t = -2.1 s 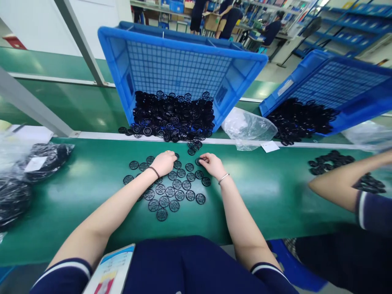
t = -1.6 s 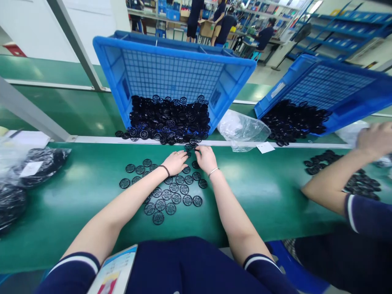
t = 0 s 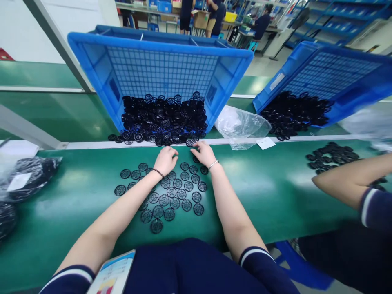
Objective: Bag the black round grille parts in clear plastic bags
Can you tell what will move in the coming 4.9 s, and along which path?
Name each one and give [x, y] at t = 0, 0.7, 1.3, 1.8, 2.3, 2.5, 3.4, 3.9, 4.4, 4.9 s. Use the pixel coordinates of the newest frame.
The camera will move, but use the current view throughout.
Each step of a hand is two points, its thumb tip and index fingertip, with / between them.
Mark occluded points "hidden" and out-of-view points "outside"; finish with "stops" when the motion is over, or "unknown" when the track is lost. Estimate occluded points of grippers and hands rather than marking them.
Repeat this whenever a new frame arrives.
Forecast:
left hand: [175, 156]/[177, 155] [151, 140]/[152, 138] [154, 147]/[158, 143] [148, 140]/[150, 141] [152, 154]/[152, 155] [158, 146]/[159, 145] [150, 154]/[153, 153] [152, 145]/[153, 146] [138, 160]/[138, 161] [169, 153]/[172, 151]
right hand: [192, 148]/[192, 147] [189, 151]/[190, 149] [172, 148]/[168, 143] [168, 141]/[166, 132] [171, 154]/[171, 153] [170, 145]/[168, 145] [164, 151]/[163, 151] [162, 146]/[161, 147] [157, 155]/[156, 156] [177, 143]/[171, 139]

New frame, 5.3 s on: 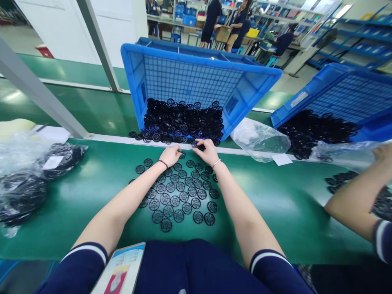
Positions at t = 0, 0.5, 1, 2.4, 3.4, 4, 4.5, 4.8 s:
left hand: [179, 152]/[181, 152] [183, 156]/[186, 156] [192, 157]/[195, 158] [193, 183]/[196, 181] [146, 164]/[149, 158] [126, 160]/[129, 158] [128, 166]/[128, 164] [123, 163]/[122, 160]
right hand: [194, 148]/[195, 145] [200, 156]/[200, 155] [207, 154]/[206, 153] [180, 156]/[179, 153] [211, 161]/[206, 158] [236, 167]/[237, 169] [226, 169]/[228, 170] [228, 188]/[228, 187]

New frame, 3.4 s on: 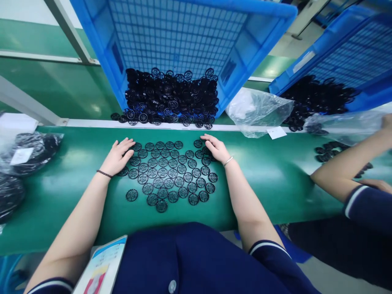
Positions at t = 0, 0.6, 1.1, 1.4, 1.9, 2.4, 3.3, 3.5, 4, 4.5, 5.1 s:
black round grille part: hidden [216, 180] [216, 180] [216, 180] [230, 171] [244, 168] stops
left hand: [134, 149]/[137, 142] [110, 147]/[114, 145] [113, 153]/[114, 151] [109, 150]/[108, 147] stops
right hand: [205, 140]/[200, 138] [231, 144]/[231, 146] [220, 147]/[222, 148] [222, 166]/[222, 164] [227, 178]/[232, 171] [211, 173]/[214, 163] [209, 156]/[210, 148] [204, 154]/[206, 146] [200, 171]/[203, 160] [202, 192]/[201, 181] [198, 194]/[199, 185]

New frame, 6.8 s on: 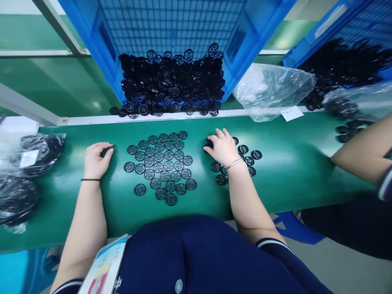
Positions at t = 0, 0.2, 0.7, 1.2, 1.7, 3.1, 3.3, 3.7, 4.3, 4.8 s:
black round grille part: [171, 199] [171, 199] [171, 199] [171, 199] [171, 199] hidden [169, 201] [174, 211] stops
right hand: [203, 145]/[205, 137] [187, 142]/[191, 131] [197, 152]/[199, 143] [200, 172]/[198, 161] [194, 180]/[190, 170] [157, 197]/[156, 186] [163, 200]/[162, 192] [167, 189]/[165, 181] [175, 171]/[174, 163] [177, 157]/[177, 150]

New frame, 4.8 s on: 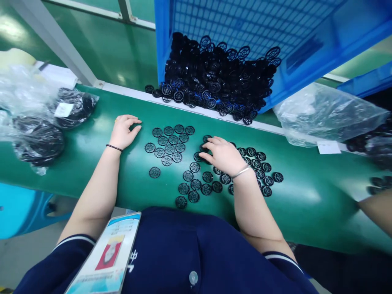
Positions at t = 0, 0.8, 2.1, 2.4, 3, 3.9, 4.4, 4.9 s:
large clear plastic bag holding smaller bags: [323, 116] [323, 116] [323, 116] [323, 116] [323, 116] [323, 116] [323, 107] [323, 109]
black round grille part: [154, 172] [154, 172] [166, 179] stops
black round grille part: [150, 148] [150, 148] [150, 148] [149, 148] [152, 165] hidden hidden hidden
left hand: [140, 126]/[141, 123] [140, 126]/[142, 124] [140, 125]/[141, 123] [140, 125]/[141, 123] [140, 125]/[142, 123] [167, 147]/[168, 144] [166, 143]/[167, 142] [166, 142]/[169, 141]
right hand: [199, 152]/[201, 145] [183, 162]/[180, 154] [160, 175]/[159, 164] [152, 168]/[148, 149] [168, 151]/[170, 142] [283, 130]/[285, 124] [323, 100]/[328, 99] unknown

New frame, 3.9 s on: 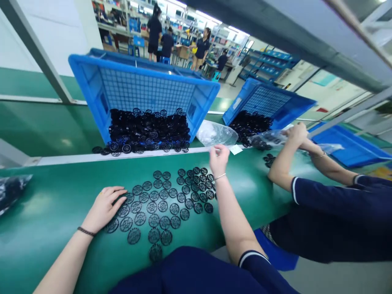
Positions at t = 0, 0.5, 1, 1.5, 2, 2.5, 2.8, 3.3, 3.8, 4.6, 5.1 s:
small clear plastic bag: hidden hidden hidden [236, 146] [165, 158] [156, 141] [150, 158] [142, 156] [140, 158] [135, 154] [118, 163]
left hand: [126, 195]/[128, 191] [125, 191]/[126, 189] [125, 190]/[128, 188] [120, 184]/[119, 179] [150, 158]/[145, 156] [131, 150]/[129, 150] [146, 160]/[145, 159] [114, 144]/[112, 153] [114, 143]/[110, 160] [139, 156]/[126, 140] unknown
right hand: [201, 151]/[202, 147] [214, 129]/[216, 127] unknown

